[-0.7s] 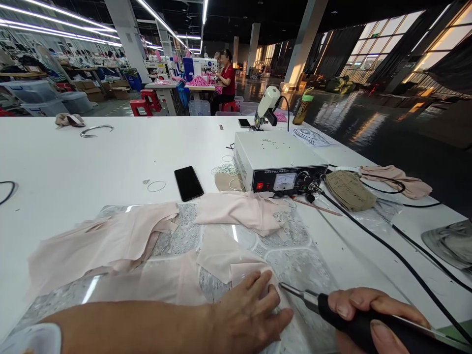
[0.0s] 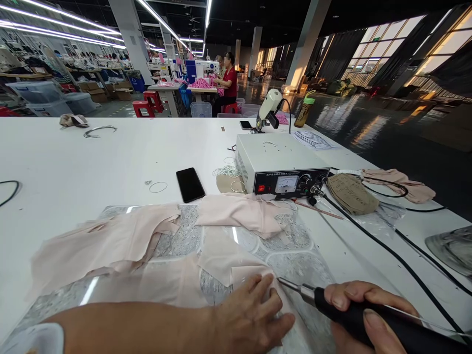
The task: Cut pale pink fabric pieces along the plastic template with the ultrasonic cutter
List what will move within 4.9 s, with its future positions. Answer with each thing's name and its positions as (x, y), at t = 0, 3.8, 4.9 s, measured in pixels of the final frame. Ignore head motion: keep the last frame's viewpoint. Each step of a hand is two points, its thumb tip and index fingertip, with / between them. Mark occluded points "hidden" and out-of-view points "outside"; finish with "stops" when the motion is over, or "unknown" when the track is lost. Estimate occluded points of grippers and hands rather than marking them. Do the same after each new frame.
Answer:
black handheld ultrasonic cutter: (375, 324) hidden outside
pale pink fabric piece: (210, 275) (231, 293) (233, 287)
left hand: (285, 339)/(288, 314) (264, 274)/(263, 274) (273, 300)/(286, 301)

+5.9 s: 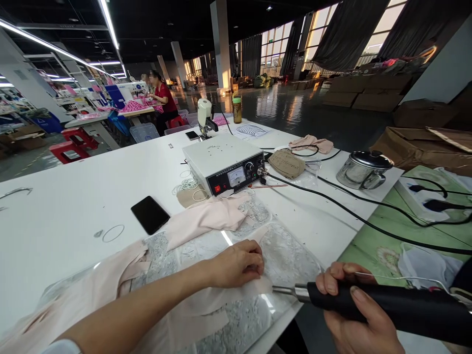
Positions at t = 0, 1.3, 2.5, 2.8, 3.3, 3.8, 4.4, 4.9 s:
black handheld ultrasonic cutter: (376, 303) (360, 307) (364, 311) (363, 309) (362, 310) (358, 309) (352, 307) (350, 306)
left hand: (257, 275)/(259, 278) (261, 285)/(262, 284) (264, 285)/(261, 284) stops
right hand: (355, 286)/(354, 279) (359, 292)/(354, 285) (357, 292)/(354, 284) (361, 294)/(355, 285) (361, 295)/(355, 287) (359, 294)/(351, 289) (351, 293)/(345, 290) (348, 293)/(346, 291)

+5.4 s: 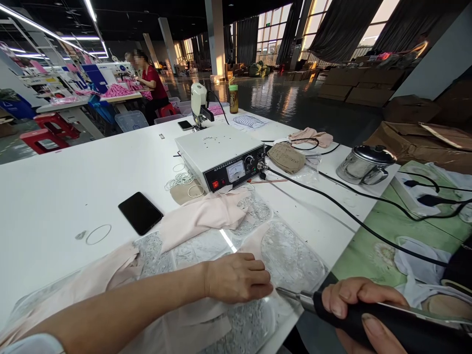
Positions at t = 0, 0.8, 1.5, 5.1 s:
black handheld ultrasonic cutter: (376, 322) (440, 350) (445, 353) hidden
pale pink fabric piece: (221, 299) (233, 284) (234, 283) (214, 309)
left hand: (270, 289)/(264, 288) (268, 284)/(273, 282) (265, 287)/(271, 283) (263, 290)/(260, 284)

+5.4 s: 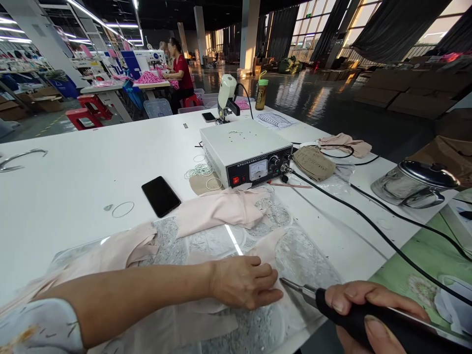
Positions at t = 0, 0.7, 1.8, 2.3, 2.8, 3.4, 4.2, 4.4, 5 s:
black handheld ultrasonic cutter: hidden hidden outside (414, 345) (394, 327) (382, 309) (404, 320) (412, 324) (421, 303)
pale pink fabric piece: (221, 301) (223, 312) (234, 287) (233, 289) (232, 293) (233, 293) (235, 299) (236, 300) (236, 284)
left hand: (275, 298)/(272, 290) (279, 312)/(277, 305) (271, 285)/(279, 280) (271, 282)/(277, 274) (268, 282)/(276, 272) (268, 282)/(275, 274) (265, 309)/(273, 301) (263, 281)/(274, 278) (268, 267)/(283, 266)

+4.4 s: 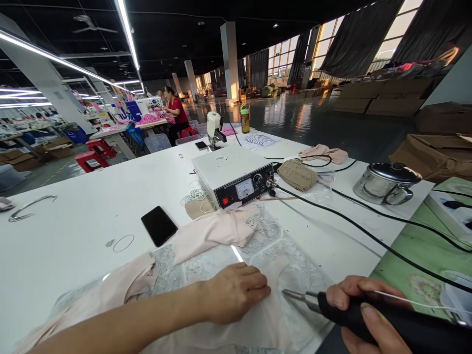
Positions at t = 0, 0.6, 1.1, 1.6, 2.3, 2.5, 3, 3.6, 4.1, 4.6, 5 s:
black handheld ultrasonic cutter: (380, 319) (382, 296) (380, 294) (377, 294) (374, 292) (371, 305) (373, 313) (373, 308) (373, 316) (367, 316) (365, 319)
pale pink fabric piece: (232, 324) (232, 306) (231, 307) (231, 308) (230, 308) (225, 309) (223, 312) (223, 313) stops
left hand: (258, 300)/(268, 296) (262, 284)/(277, 282) (264, 283)/(276, 285) (263, 284)/(275, 285) (257, 272)/(274, 277) (257, 264)/(269, 268) (257, 278)/(265, 283) (253, 283)/(261, 289) (258, 296)/(266, 301) (261, 296)/(272, 307) (264, 296)/(269, 304)
right hand: (355, 295)/(360, 292) (338, 265)/(343, 263) (346, 268)/(350, 264) (343, 270)/(344, 268) (340, 272)/(342, 269) (356, 287)/(357, 281) (353, 293)/(354, 287) (355, 291)/(358, 284) (363, 296)/(366, 290) (362, 296)/(361, 292) (358, 298)/(356, 298)

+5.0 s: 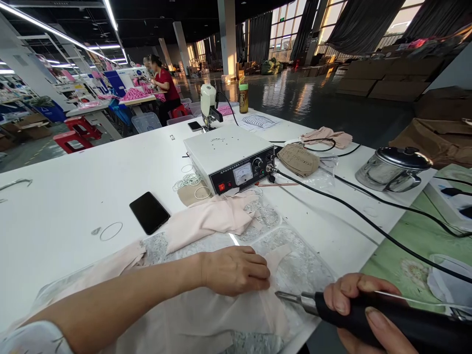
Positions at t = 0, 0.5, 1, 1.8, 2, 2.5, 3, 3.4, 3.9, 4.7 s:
black handheld ultrasonic cutter: (378, 320) (378, 315) (380, 296) (391, 300) (379, 315) (366, 308) (363, 305) (368, 305) (384, 296) (388, 295)
right hand: (373, 298)/(367, 295) (376, 297)/(371, 291) (352, 275)/(358, 267) (363, 274)/(362, 266) (376, 296)/(366, 287) (368, 295)/(364, 291) (360, 291)/(358, 285) (361, 290)/(360, 283) (349, 272)/(353, 266) (356, 271)/(357, 264)

